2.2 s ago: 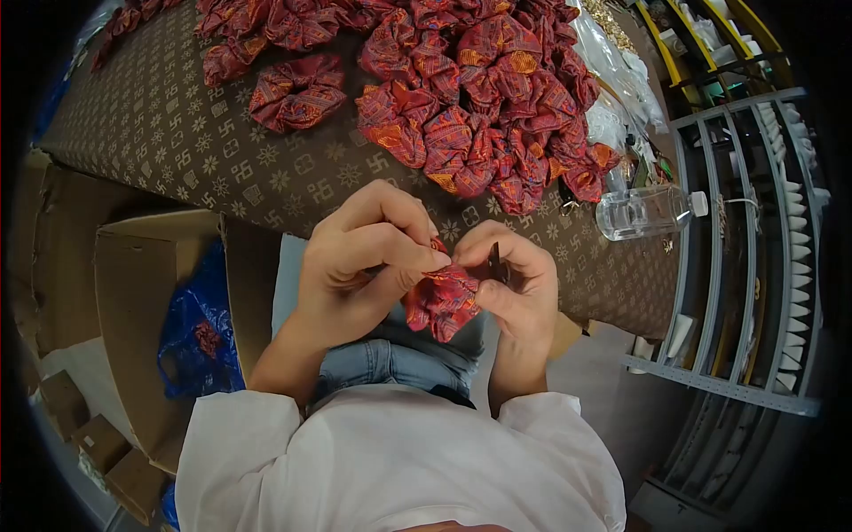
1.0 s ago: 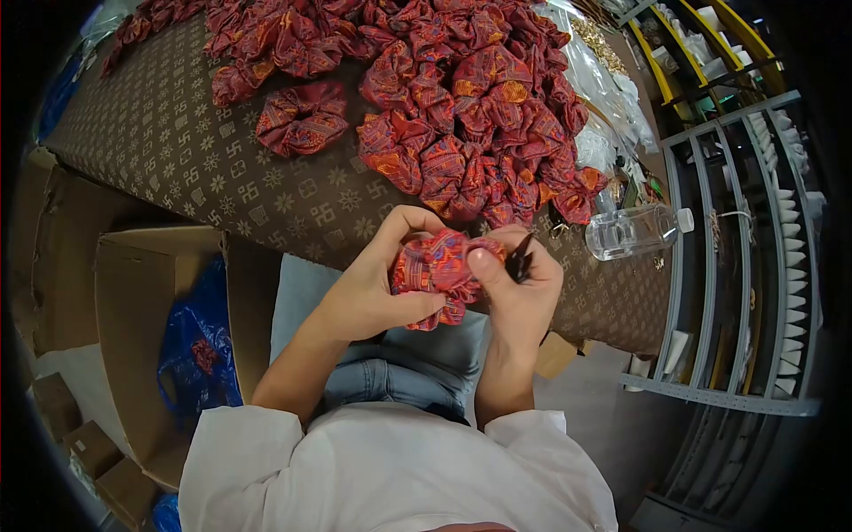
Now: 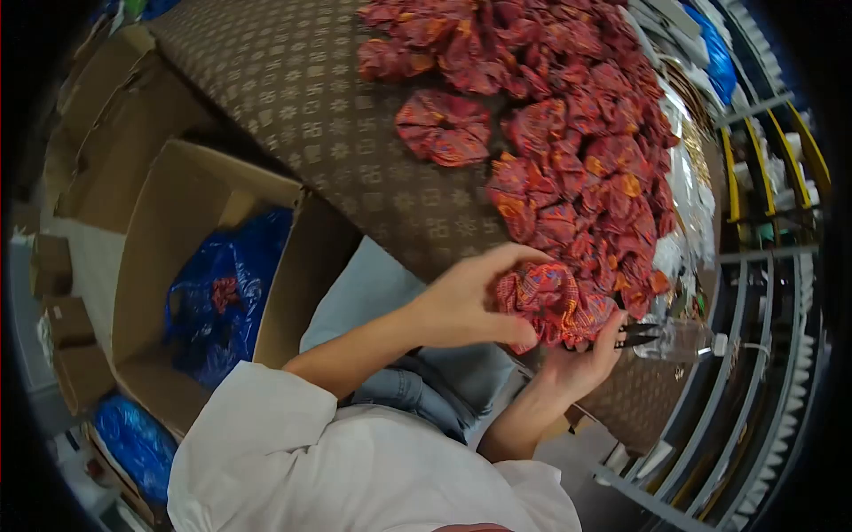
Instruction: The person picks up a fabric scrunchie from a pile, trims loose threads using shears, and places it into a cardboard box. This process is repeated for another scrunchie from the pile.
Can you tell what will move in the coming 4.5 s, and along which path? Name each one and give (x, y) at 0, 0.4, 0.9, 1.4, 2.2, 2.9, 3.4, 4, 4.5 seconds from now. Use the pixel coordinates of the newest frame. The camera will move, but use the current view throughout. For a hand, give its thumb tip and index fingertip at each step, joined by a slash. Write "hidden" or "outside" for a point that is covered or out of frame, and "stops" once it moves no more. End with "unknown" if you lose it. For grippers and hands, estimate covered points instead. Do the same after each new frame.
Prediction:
red patterned fabric scrunchie: (552, 306) (315, 223) (182, 317) (240, 286) hidden hidden hidden hidden hidden
red patterned fabric scrunchie: (443, 128) (443, 128) (443, 128) (443, 128) (457, 195) (525, 308) (509, 329) (526, 335) (516, 344)
small black thread shears: (634, 335) (597, 288) (573, 272) (557, 276) (568, 290) (609, 324) (573, 328) (590, 335) (581, 344)
left hand: (535, 322)/(551, 281) (298, 233)/(293, 204) (182, 308)/(179, 312) (273, 298)/(270, 295) (450, 206)/(458, 176) (496, 278)/(508, 232) (527, 301)/(522, 292) (516, 326)/(524, 285) (522, 346)/(533, 301)
right hand: (617, 314)/(610, 315) (584, 270)/(561, 277) (555, 256)/(537, 262) (541, 258)/(527, 265) (545, 278)/(538, 269) (586, 308)/(585, 299) (539, 326)/(543, 319) (550, 332)/(557, 325) (549, 343)/(562, 316)

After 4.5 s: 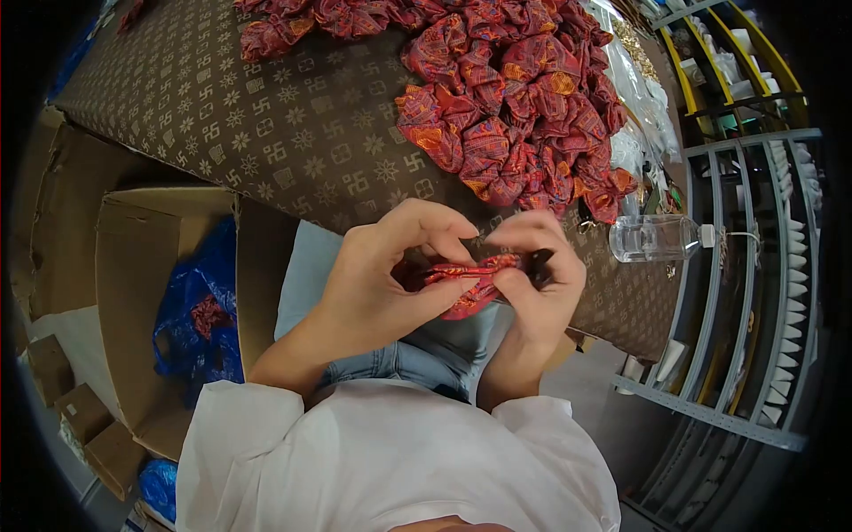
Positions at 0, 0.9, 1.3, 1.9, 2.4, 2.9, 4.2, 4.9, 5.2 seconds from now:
red patterned fabric scrunchie: (466, 283) (467, 283) (452, 261) (464, 267) (458, 264) (453, 261) (443, 280) (470, 254) (475, 265)
small black thread shears: (538, 266) (583, 255) (565, 254) (591, 251) (573, 264) (541, 261) (519, 255) (582, 274) (579, 280)
left hand: (467, 285)/(462, 230) (464, 298)/(456, 257) (445, 246)/(428, 229) (446, 299)/(451, 194) (441, 273)/(444, 193) (443, 281)/(454, 223) (462, 253)/(470, 221) (430, 221)/(439, 199) (465, 272)/(462, 242)
right hand: (498, 274)/(507, 239) (560, 250)/(542, 258) (529, 247)/(524, 229) (556, 236)/(548, 233) (536, 258)/(534, 238) (496, 248)/(501, 246) (454, 272)/(468, 232) (535, 262)/(539, 247) (532, 274)/(534, 261)

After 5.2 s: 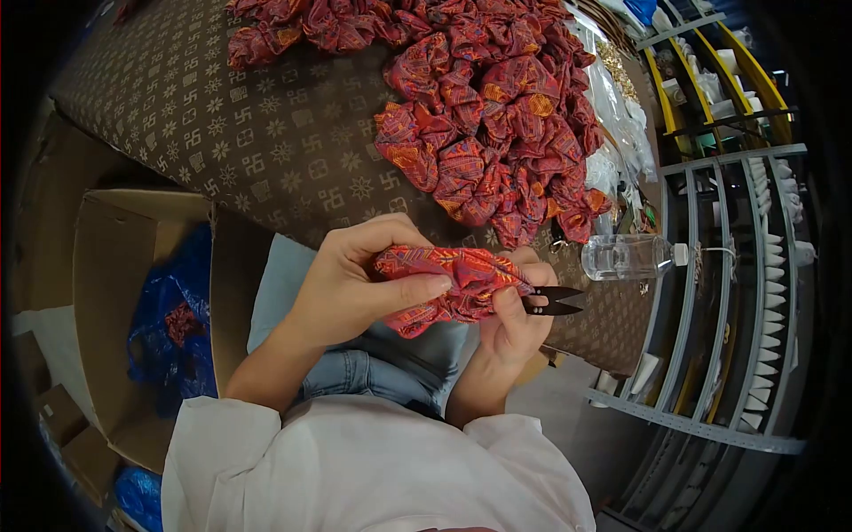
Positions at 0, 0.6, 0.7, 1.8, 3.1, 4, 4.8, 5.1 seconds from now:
red patterned fabric scrunchie: (446, 285) (445, 271) (441, 279) (436, 292) (458, 286) (447, 301) (439, 323) (440, 323)
small black thread shears: (549, 301) (546, 317) (518, 303) (548, 274) (560, 295) (526, 298) (541, 312) (542, 310)
left hand: (436, 292)/(434, 262) (432, 288)/(435, 275) (432, 303)/(439, 277) (389, 298)/(421, 219) (423, 277)/(443, 241) (448, 295)/(458, 272) (457, 319)/(469, 304) (461, 322)/(473, 303)
right hand: (501, 295)/(504, 282) (497, 311)/(518, 264) (468, 293)/(490, 257) (513, 271)/(505, 273) (514, 283)/(516, 271) (488, 285)/(484, 271) (486, 319)/(491, 303) (490, 317)/(494, 304)

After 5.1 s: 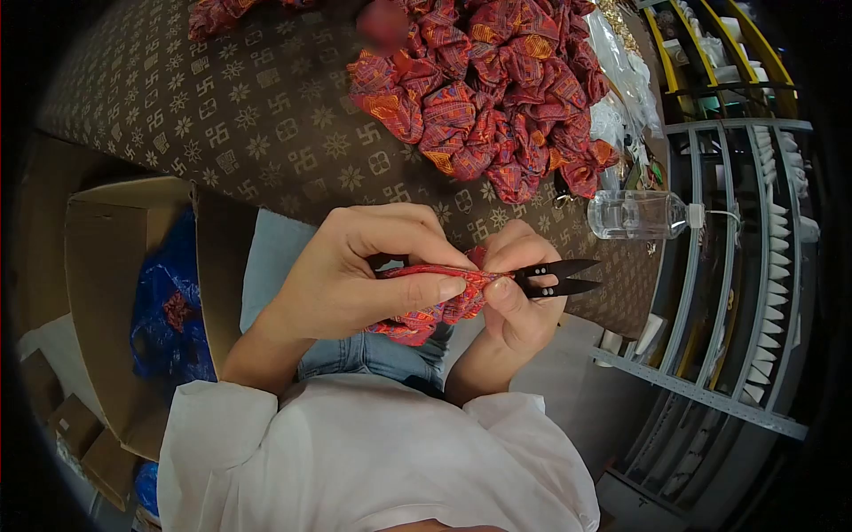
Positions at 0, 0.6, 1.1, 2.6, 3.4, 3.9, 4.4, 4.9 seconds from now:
red patterned fabric scrunchie: (429, 298) (459, 276) (443, 195) (428, 305) (414, 300) (414, 299) (422, 300) (425, 292)
small black thread shears: (551, 279) (580, 259) (559, 285) (507, 249) (468, 278) (464, 271) (515, 260) (503, 268)
left hand: (454, 296)/(467, 273) (433, 274)/(445, 252) (437, 253)/(448, 232) (450, 281)/(448, 272) (437, 282)/(438, 263) stops
right hand: (488, 288)/(493, 271) (538, 258)/(537, 251) (492, 258)/(518, 234) (453, 265)/(470, 242) (454, 293)/(476, 242) (450, 289)/(469, 243) (485, 276)/(506, 228) (459, 291)/(498, 222)

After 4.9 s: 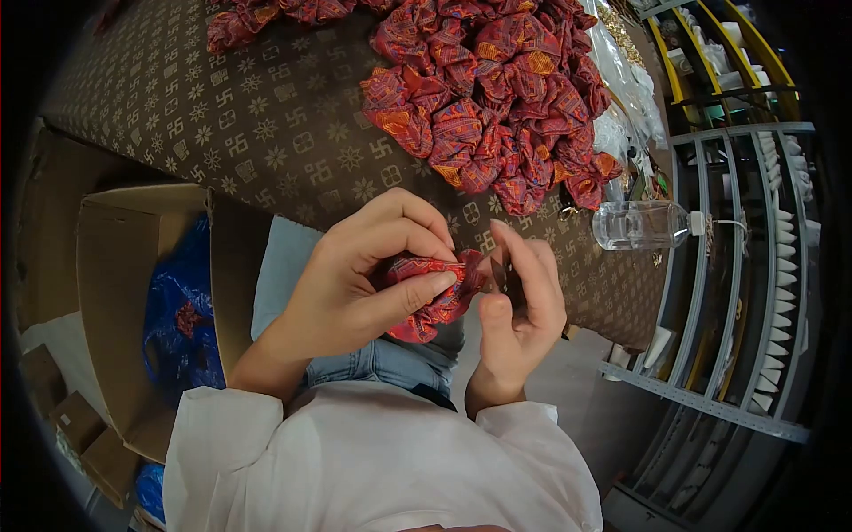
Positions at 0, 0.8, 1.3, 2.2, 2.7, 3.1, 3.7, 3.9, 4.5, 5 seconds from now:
red patterned fabric scrunchie: (433, 294) (426, 298) (436, 292) (436, 282) (439, 282) (450, 256) (441, 265) (408, 287) (348, 299) (335, 298)
small black thread shears: (506, 273) (473, 281) (536, 257) (541, 271) (529, 284) (507, 263) (521, 273) (501, 274) (434, 273) (442, 299)
left hand: (444, 285)/(445, 267) (441, 288)/(443, 266) (443, 283)/(448, 266) (438, 278)/(453, 256) (439, 283)/(448, 260) (427, 273)/(442, 259) (427, 276)/(428, 258) (415, 295)/(414, 251) (360, 293)/(360, 270) (338, 280)/(335, 268)
right hand: (464, 294)/(501, 230) (468, 294)/(479, 253) (492, 280)/(525, 224) (480, 283)/(505, 244) (465, 282)/(494, 249) (456, 266)/(482, 234) (472, 262)/(515, 225) (448, 274)/(471, 253) (386, 279)/(397, 260) (389, 307)/(432, 244)

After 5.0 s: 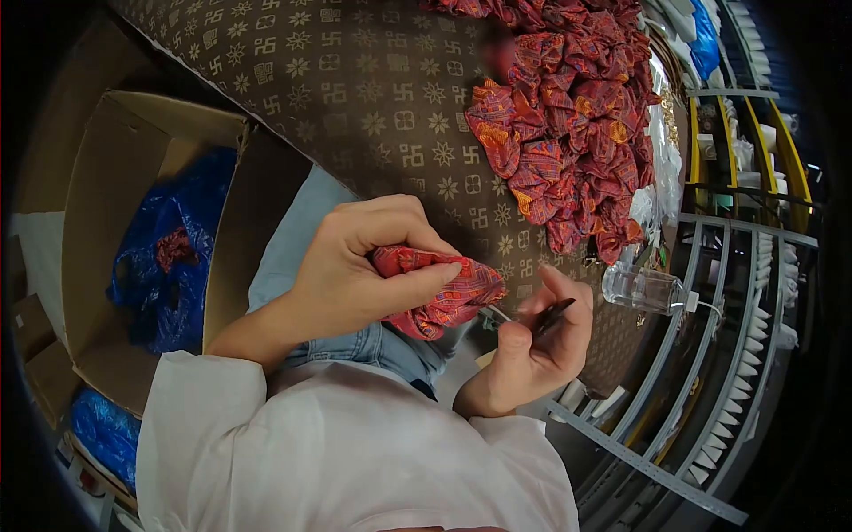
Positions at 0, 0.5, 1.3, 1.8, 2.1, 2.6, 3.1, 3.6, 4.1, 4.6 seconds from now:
red patterned fabric scrunchie: (439, 291) (428, 310) (431, 311) (433, 294) (450, 261) (465, 247) (322, 225) (163, 265) hidden hidden
small black thread shears: (550, 317) (515, 300) (559, 265) (531, 274) (562, 255) (572, 248) (529, 228) (535, 201) (562, 220) (571, 238)
left hand: (448, 275)/(448, 263) (452, 297)/(455, 284) (449, 295)/(453, 283) (443, 275)/(453, 250) (417, 287)/(431, 207) (401, 261)/(415, 220) (315, 243)/(316, 190) (161, 281)/(171, 286) unknown
right hand: (506, 314)/(544, 269) (476, 275)/(485, 272) (522, 264)/(519, 266) (483, 289)/(492, 261) (524, 260)/(533, 240) (542, 254)/(549, 235) (499, 225)/(496, 196) (516, 199)/(501, 186) (548, 203)/(538, 199) (554, 226)/(547, 218)

